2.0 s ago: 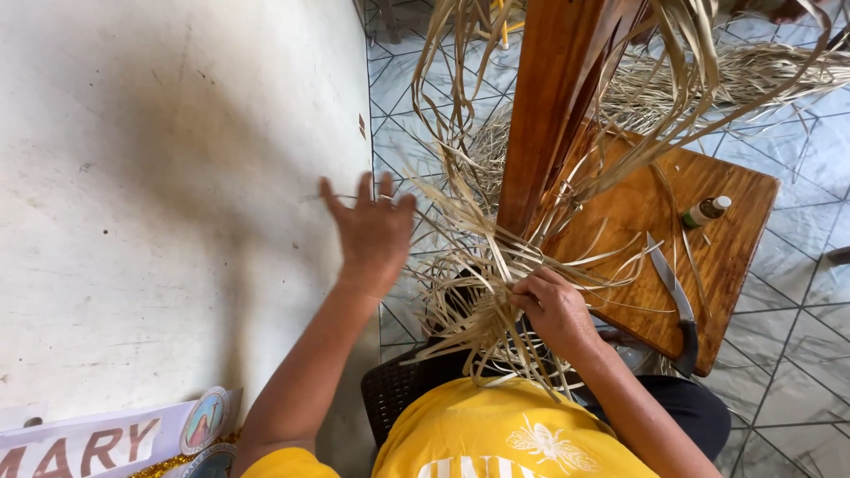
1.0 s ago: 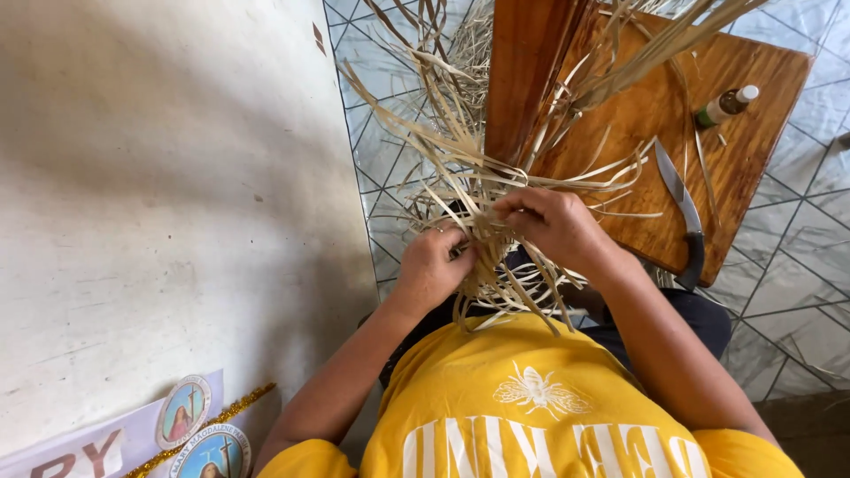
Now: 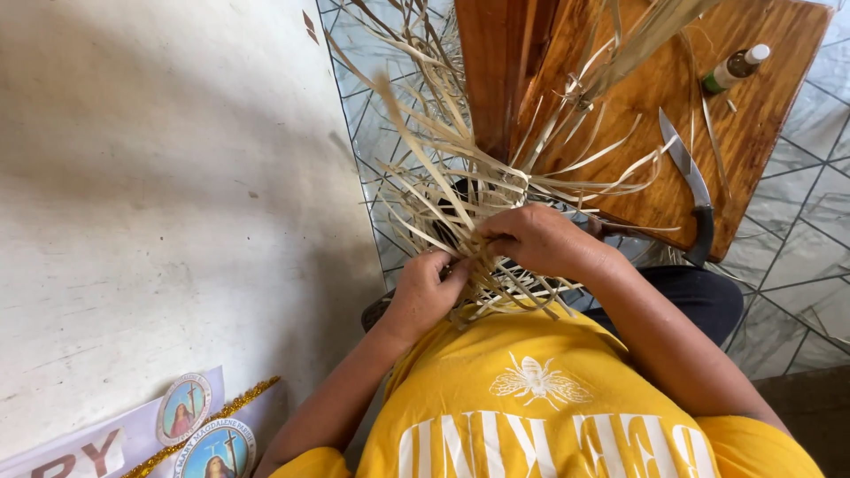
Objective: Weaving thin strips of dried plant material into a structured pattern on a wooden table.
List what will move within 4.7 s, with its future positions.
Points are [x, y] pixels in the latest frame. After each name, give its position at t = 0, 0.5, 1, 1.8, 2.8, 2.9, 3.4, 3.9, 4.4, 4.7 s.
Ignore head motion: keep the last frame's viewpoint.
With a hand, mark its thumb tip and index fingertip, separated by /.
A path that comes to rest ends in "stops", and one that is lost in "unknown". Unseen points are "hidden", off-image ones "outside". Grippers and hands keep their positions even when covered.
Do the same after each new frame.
woven piece of dried plant strips: [481, 228] [487, 229] [490, 224] [504, 225] stops
left hand: [472, 257]/[452, 287] [472, 258]/[464, 286] [481, 254]/[485, 266] [494, 253]/[501, 253] [487, 251]/[493, 245] [485, 253]/[493, 250] [496, 245]/[487, 263] [497, 239]/[486, 264] [495, 231]/[493, 241] [496, 233]/[499, 233]
right hand: [483, 248]/[476, 242] [485, 241]/[480, 236] [505, 221]/[500, 212] [507, 285]/[506, 283] [497, 269]/[498, 268] [502, 269]/[500, 267] [523, 240]/[525, 232] [504, 257]/[506, 249] [511, 270]/[516, 263] [501, 264]/[505, 259]

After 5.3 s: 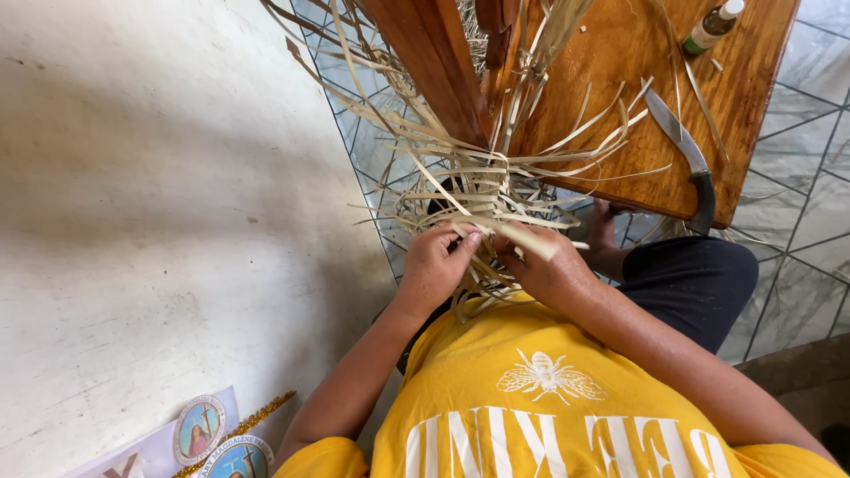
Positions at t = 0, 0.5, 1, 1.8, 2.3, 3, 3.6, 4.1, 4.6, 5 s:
woven piece of dried plant strips: [483, 215] [486, 216] [493, 219] [491, 217] [488, 219] [478, 227] [472, 234] [473, 237] [478, 229] [480, 225]
left hand: [479, 234]/[480, 238] [482, 234]/[483, 234] [503, 250]/[501, 245] [492, 243]/[478, 252] [489, 232]/[470, 258] [469, 233]/[452, 268] [465, 244]/[460, 273] [469, 251]/[463, 280] [477, 247]/[463, 279] [475, 241]/[459, 275]
right hand: [503, 259]/[502, 248] [488, 260]/[491, 256] [506, 231]/[511, 241] [494, 244]/[490, 251] [487, 224]/[488, 210] [469, 230]/[456, 215] [479, 240]/[465, 216] [478, 248]/[466, 222] [481, 241]/[481, 238] [487, 266]/[487, 257]

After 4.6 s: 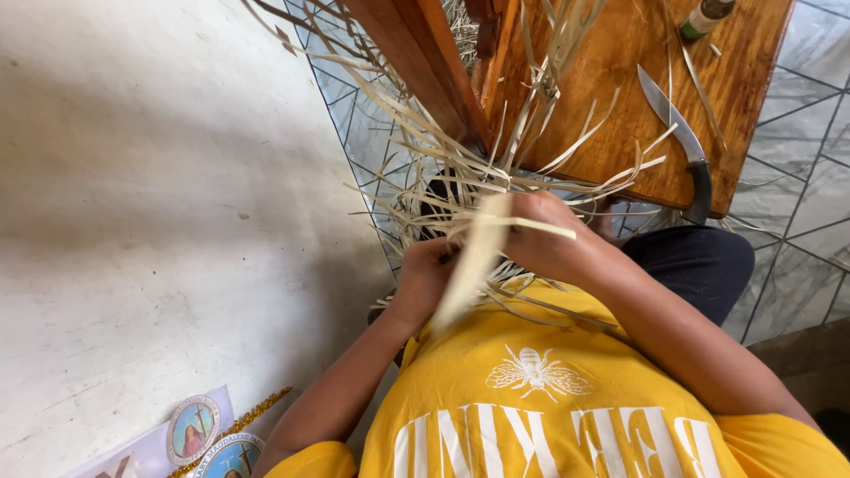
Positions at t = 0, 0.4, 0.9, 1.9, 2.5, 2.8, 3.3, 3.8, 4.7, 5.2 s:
woven piece of dried plant strips: [470, 226] [472, 222] [468, 227] [473, 232] [479, 232] [484, 230] [489, 233] [495, 234] [487, 245] [486, 246]
left hand: [470, 244]/[456, 277] [468, 238]/[451, 273] [470, 248]/[467, 270] [483, 253]/[484, 233] [484, 248]/[483, 254] [481, 250]/[481, 258] [486, 259]/[487, 272] [481, 261]/[465, 282] [489, 274]/[512, 260] [497, 277]/[497, 271]
right hand: [474, 238]/[474, 234] [479, 263]/[480, 254] [468, 257]/[473, 243] [497, 246]/[490, 240] [492, 256]/[500, 242] [509, 271]/[505, 253] [511, 282]/[502, 275] [515, 268]/[505, 260] [504, 258]/[503, 254] [496, 250]/[503, 241]

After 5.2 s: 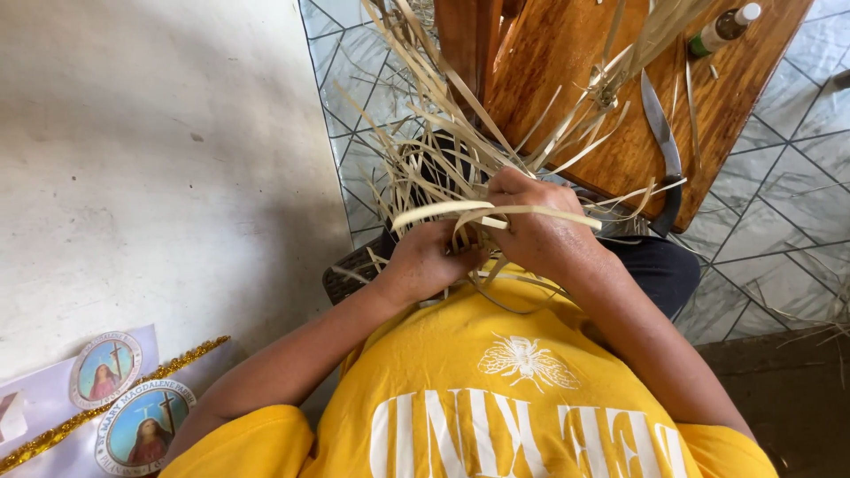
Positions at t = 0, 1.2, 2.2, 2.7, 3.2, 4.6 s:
left hand: [479, 249]/[478, 244] [474, 253]/[475, 249] [481, 248]/[483, 239] [483, 251]/[489, 258] [475, 247]/[478, 255] [481, 262]/[472, 264]
right hand: [483, 221]/[492, 213] [481, 215]/[491, 210] [481, 231]/[491, 226] [497, 241]/[509, 234] [476, 260]/[487, 248] [492, 266]/[491, 252]

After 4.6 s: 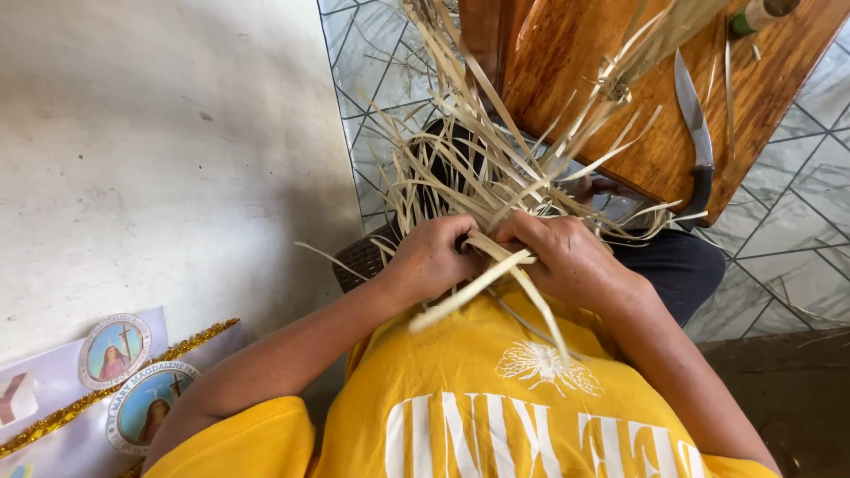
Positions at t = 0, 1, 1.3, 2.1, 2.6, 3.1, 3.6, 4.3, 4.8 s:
woven piece of dried plant strips: [494, 210] [491, 210] [498, 216] [497, 216] [499, 216] [500, 217] [502, 212] [470, 196] [472, 199]
left hand: [494, 252]/[484, 255] [498, 245]/[498, 245] [492, 241]/[494, 238] [491, 251]/[488, 251] [493, 250]/[492, 243] [499, 258]/[489, 256] [492, 245]/[489, 248] [470, 210]/[459, 224] [475, 230]/[466, 238]
right hand: [505, 257]/[505, 242] [490, 218]/[489, 221] [519, 216]/[528, 211] [495, 232]/[497, 222] [497, 230]/[493, 213] [497, 231]/[503, 220] [501, 281]/[504, 268] [466, 272]/[471, 264] [483, 238]/[488, 217]

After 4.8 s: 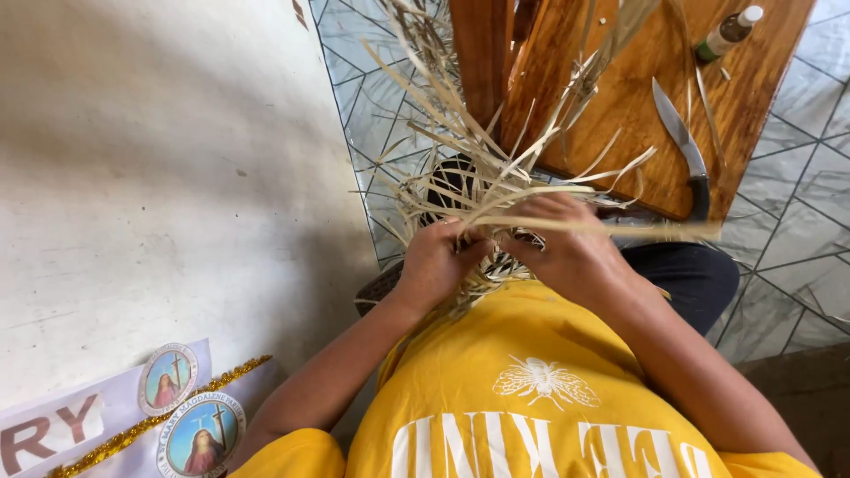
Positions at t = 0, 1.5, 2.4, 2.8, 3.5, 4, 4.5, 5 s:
woven piece of dried plant strips: [486, 215] [480, 222] [467, 230] [466, 228] [480, 220] [492, 213] [487, 210] [482, 211]
left hand: [491, 243]/[483, 251] [470, 250]/[465, 263] [443, 262]/[439, 268] [466, 292]/[444, 275] [543, 311]/[533, 316] [478, 228]/[478, 228] stops
right hand: [499, 249]/[502, 230] [485, 248]/[481, 246] [477, 248]/[470, 243] [482, 229]/[474, 227] [492, 222]/[491, 226] [509, 216]/[519, 196] [488, 240]/[492, 234] [502, 227]/[502, 225]

